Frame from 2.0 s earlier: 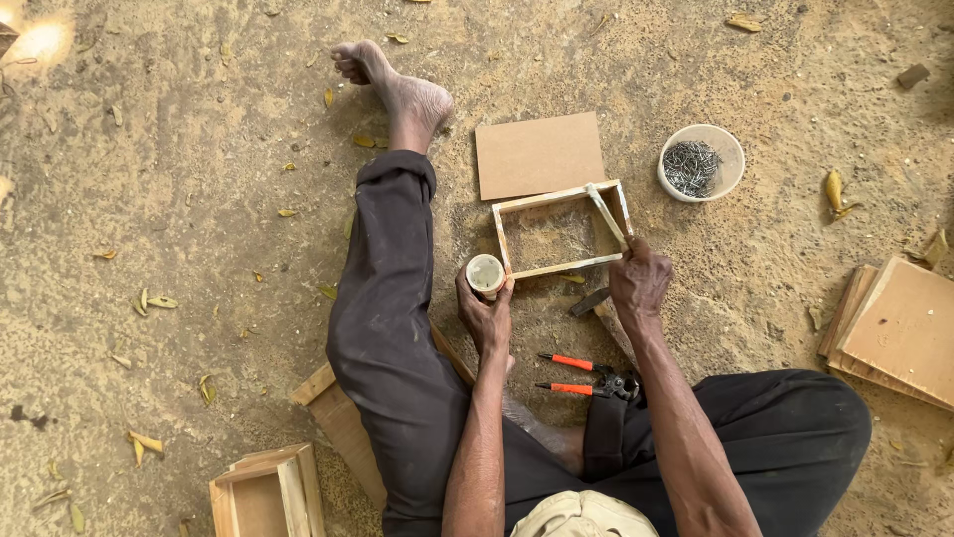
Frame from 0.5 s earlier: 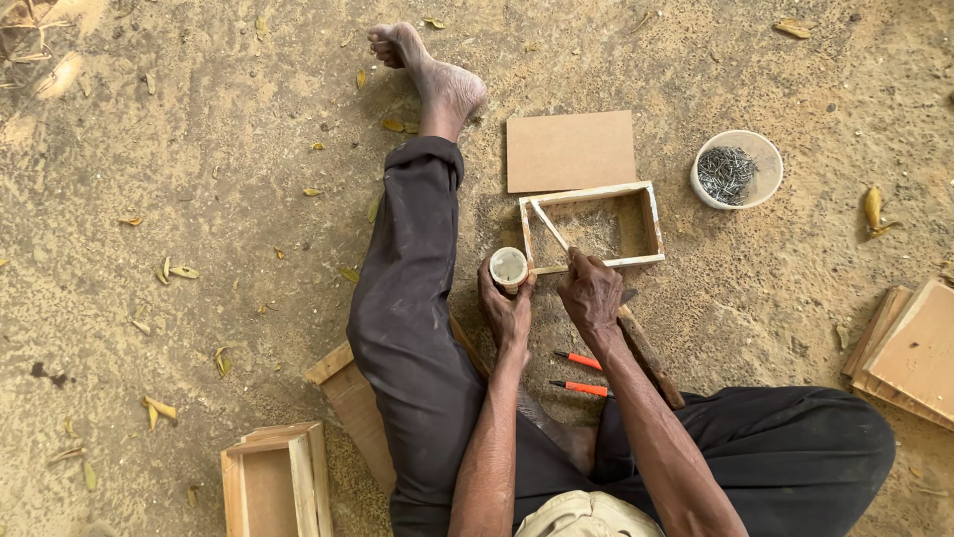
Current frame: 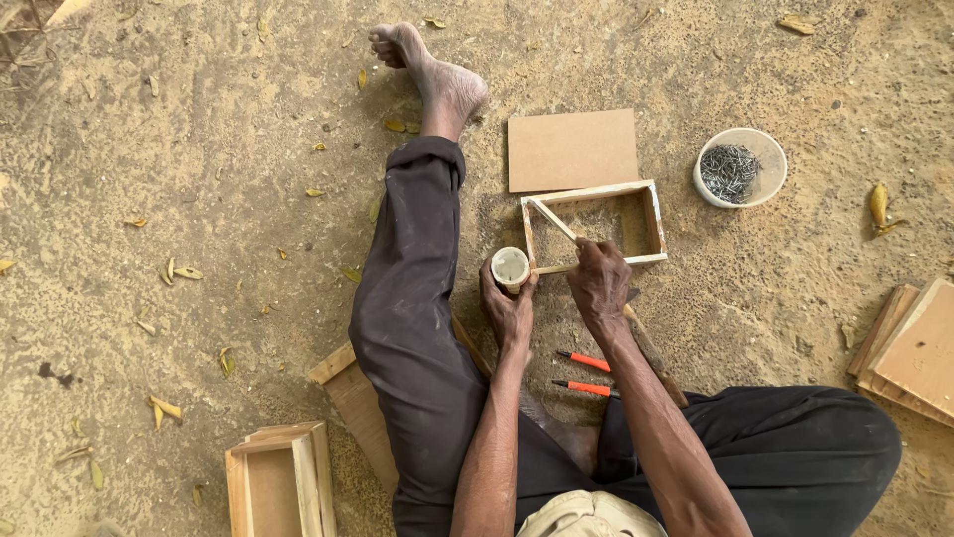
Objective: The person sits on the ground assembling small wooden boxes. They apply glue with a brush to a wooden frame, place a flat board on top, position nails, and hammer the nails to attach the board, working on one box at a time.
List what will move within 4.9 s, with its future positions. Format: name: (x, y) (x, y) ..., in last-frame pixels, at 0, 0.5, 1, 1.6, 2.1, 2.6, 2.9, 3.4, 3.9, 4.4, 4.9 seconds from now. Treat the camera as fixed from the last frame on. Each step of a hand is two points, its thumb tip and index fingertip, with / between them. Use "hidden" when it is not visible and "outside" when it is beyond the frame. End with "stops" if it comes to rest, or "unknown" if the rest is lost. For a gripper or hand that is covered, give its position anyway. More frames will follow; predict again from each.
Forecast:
small glue jar: (510, 268) (510, 268) (512, 267) (510, 267) (496, 267) (465, 255) (462, 257) (755, 269) (773, 254) (795, 254) (795, 254)
wooden glue brush stick: (559, 225) (559, 227) (568, 223) (562, 225) (590, 228) (783, 276) (776, 267) (861, 268) (812, 251) (821, 260) (821, 260)
left hand: (541, 273)/(497, 254) (541, 275)/(498, 256) (542, 276)/(500, 254) (539, 274)/(496, 254) (522, 272)/(471, 258) (489, 262)/(441, 245) (471, 253)/(432, 240) (735, 290)/(726, 239) (745, 281)/(736, 225) (524, 189)/(502, 171) (522, 184)/(492, 141)
right hand: (583, 249)/(579, 240) (584, 249)/(577, 241) (594, 250)/(591, 242) (585, 242)/(579, 237) (610, 250)/(603, 244) (767, 311)/(772, 294) (749, 300)/(750, 288) (777, 306)/(789, 301) (752, 301)/(774, 287) (809, 322)/(838, 320) (797, 332)/(830, 322)

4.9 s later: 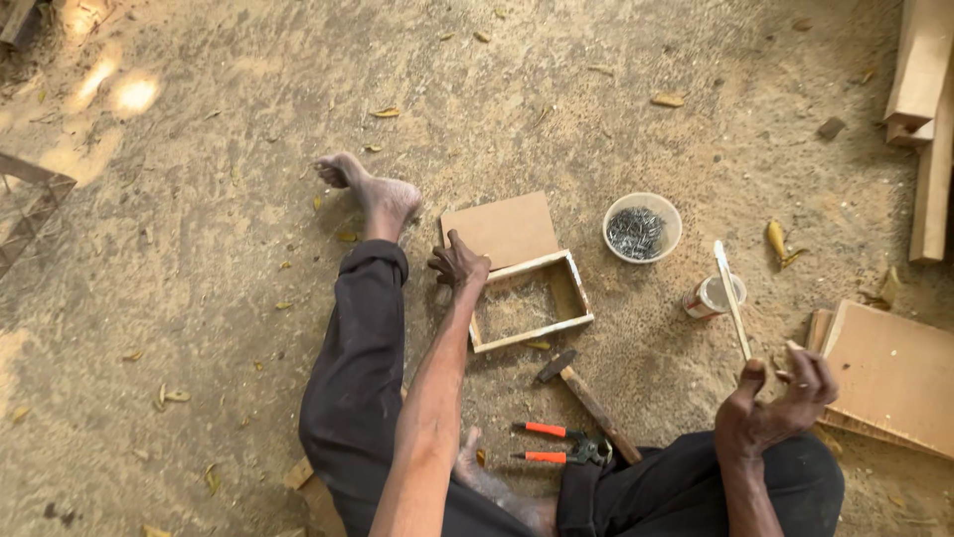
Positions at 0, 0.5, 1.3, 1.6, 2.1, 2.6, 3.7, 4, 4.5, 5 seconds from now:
flat tan rectangular board: (499, 230) (522, 221) (520, 293) stops
left hand: (485, 261)/(452, 227) (468, 237)/(470, 228) (463, 318)/(464, 311) (464, 320)/(462, 314) (488, 339)/(452, 318) (479, 344)/(466, 320) (477, 343)/(471, 319) stops
right hand: (761, 365)/(786, 351) (701, 354)/(719, 344) (579, 334)/(597, 293) (586, 330)/(591, 300) (587, 327)/(588, 310) (603, 324)/(585, 312) (587, 336)/(590, 315) (590, 333)/(589, 314) (606, 325)/(591, 315) (606, 336)/(591, 314)

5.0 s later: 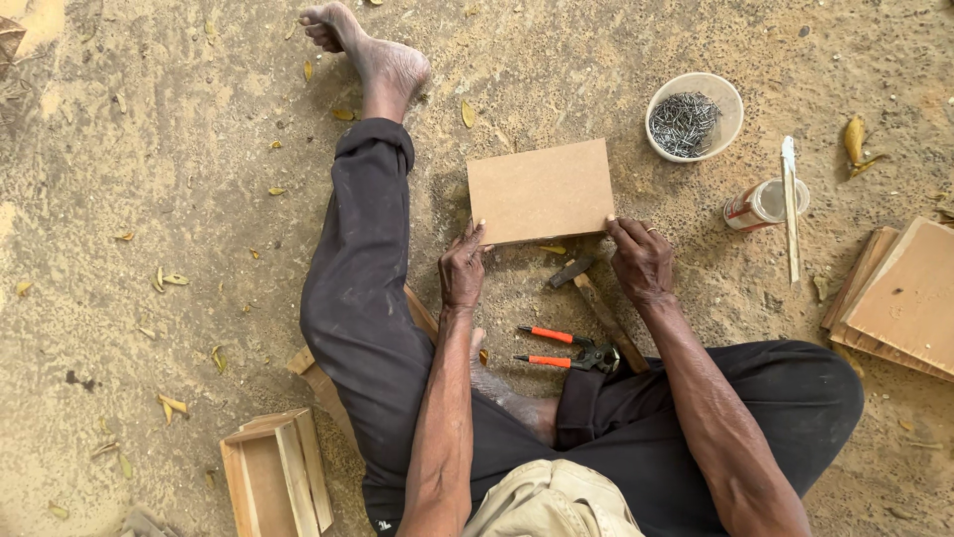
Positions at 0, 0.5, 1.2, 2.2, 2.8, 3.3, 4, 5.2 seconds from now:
left hand: (482, 243)/(484, 219) (478, 241)/(484, 215) (532, 240)/(531, 219) (562, 215)/(534, 143) (564, 217)/(534, 139) (558, 217)/(533, 143) (542, 209)/(523, 143) (490, 244)/(488, 214)
right hand: (622, 245)/(610, 220) (627, 239)/(611, 220) (619, 236)/(610, 224) (519, 267)/(556, 236) (632, 250)/(654, 221) (609, 234)/(615, 220) (614, 236)/(615, 222) (630, 232)/(616, 212)

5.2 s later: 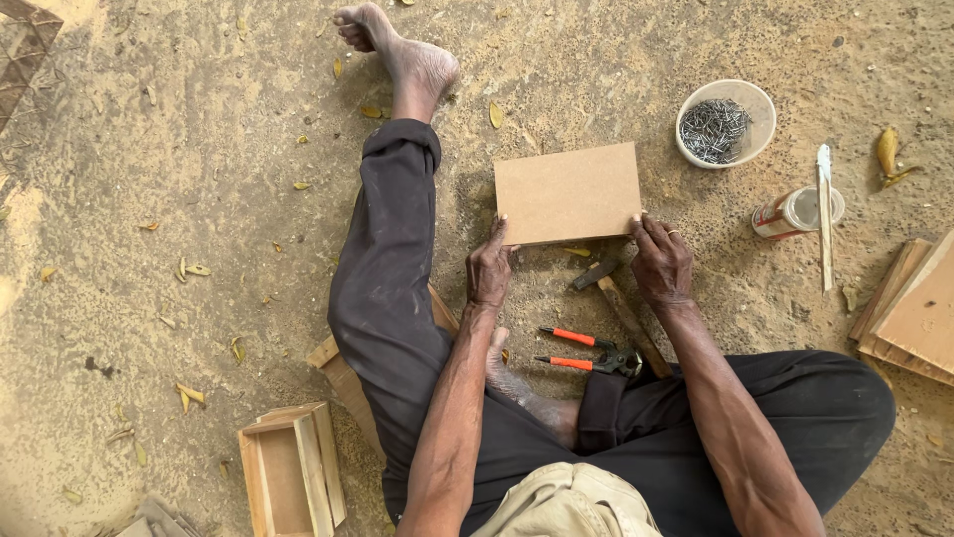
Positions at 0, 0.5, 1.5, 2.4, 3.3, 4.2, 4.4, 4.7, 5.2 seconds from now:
left hand: (507, 246)/(506, 215) (517, 241)/(505, 209) (503, 227)/(485, 218) (512, 221)/(492, 216) (508, 245)/(503, 222) stops
right hand: (649, 239)/(635, 218) (634, 238)/(633, 216) (624, 228)/(631, 215) (639, 223)/(644, 211) (627, 237)/(628, 215) (642, 231)/(632, 215) (642, 228)/(632, 214) (641, 228)/(631, 214) (645, 235)/(631, 214)

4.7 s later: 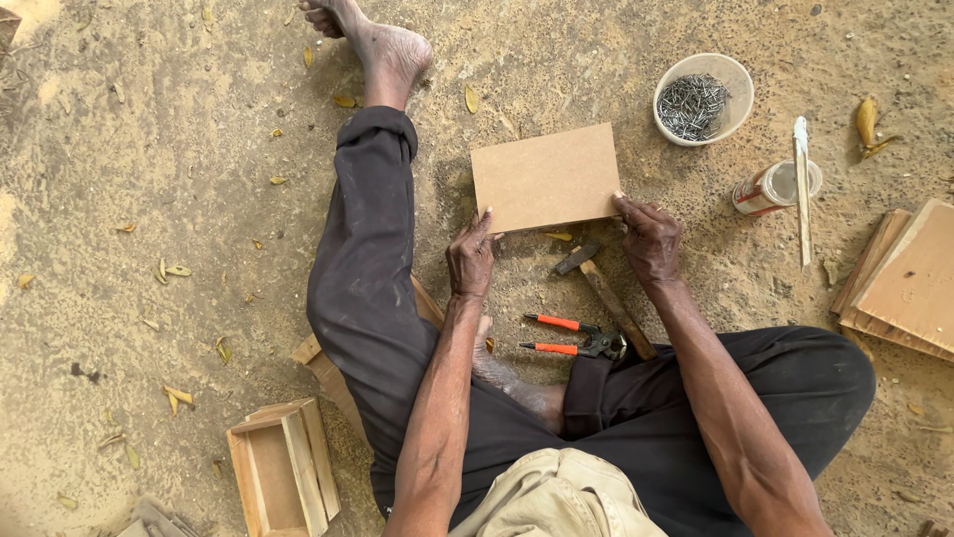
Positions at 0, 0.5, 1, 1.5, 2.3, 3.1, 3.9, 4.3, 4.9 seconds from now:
flat tan rectangular board: (546, 178) (547, 179) (547, 179) (543, 182) (546, 183) (548, 180) (549, 179) (533, 184) (525, 188)
left hand: (492, 233)/(490, 205) (489, 235)/(489, 209) (473, 244)/(473, 224) (480, 213)/(466, 205) (485, 218)/(477, 214) (506, 235)/(488, 210) (508, 229)/(495, 201) (489, 214)/(476, 203) (517, 213)/(491, 180)
right hand: (627, 211)/(616, 196) (630, 217)/(615, 197) (629, 211)/(628, 192) (612, 198)/(617, 187) (617, 202)/(621, 191) (615, 219)/(635, 173) (625, 212)/(636, 174) (597, 224)/(613, 192) (604, 271)/(602, 231)

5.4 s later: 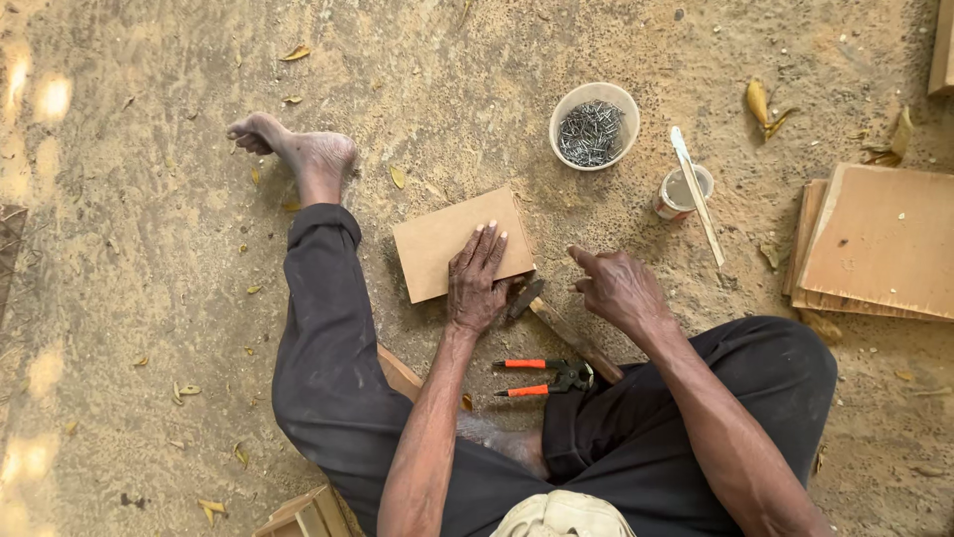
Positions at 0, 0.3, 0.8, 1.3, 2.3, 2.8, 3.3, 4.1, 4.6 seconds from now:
small metal nails: hidden hidden hidden hidden hidden hidden (507, 194) (411, 246) (504, 246)
left hand: (513, 276)/(504, 232) (518, 276)/(505, 233) (525, 257)/(508, 218) (529, 253)/(498, 186) (590, 124)/(599, 119) (604, 119)/(605, 123) (505, 192)/(508, 191) (421, 234)/(423, 226) (507, 240)/(509, 234)
right hand: (588, 277)/(580, 264) (575, 287)/(565, 258) (584, 287)/(563, 257) (573, 296)/(555, 262) (556, 320)/(548, 313) (578, 311)/(550, 290) (584, 295)/(568, 271) (615, 273)/(608, 256) (601, 314)/(597, 272)

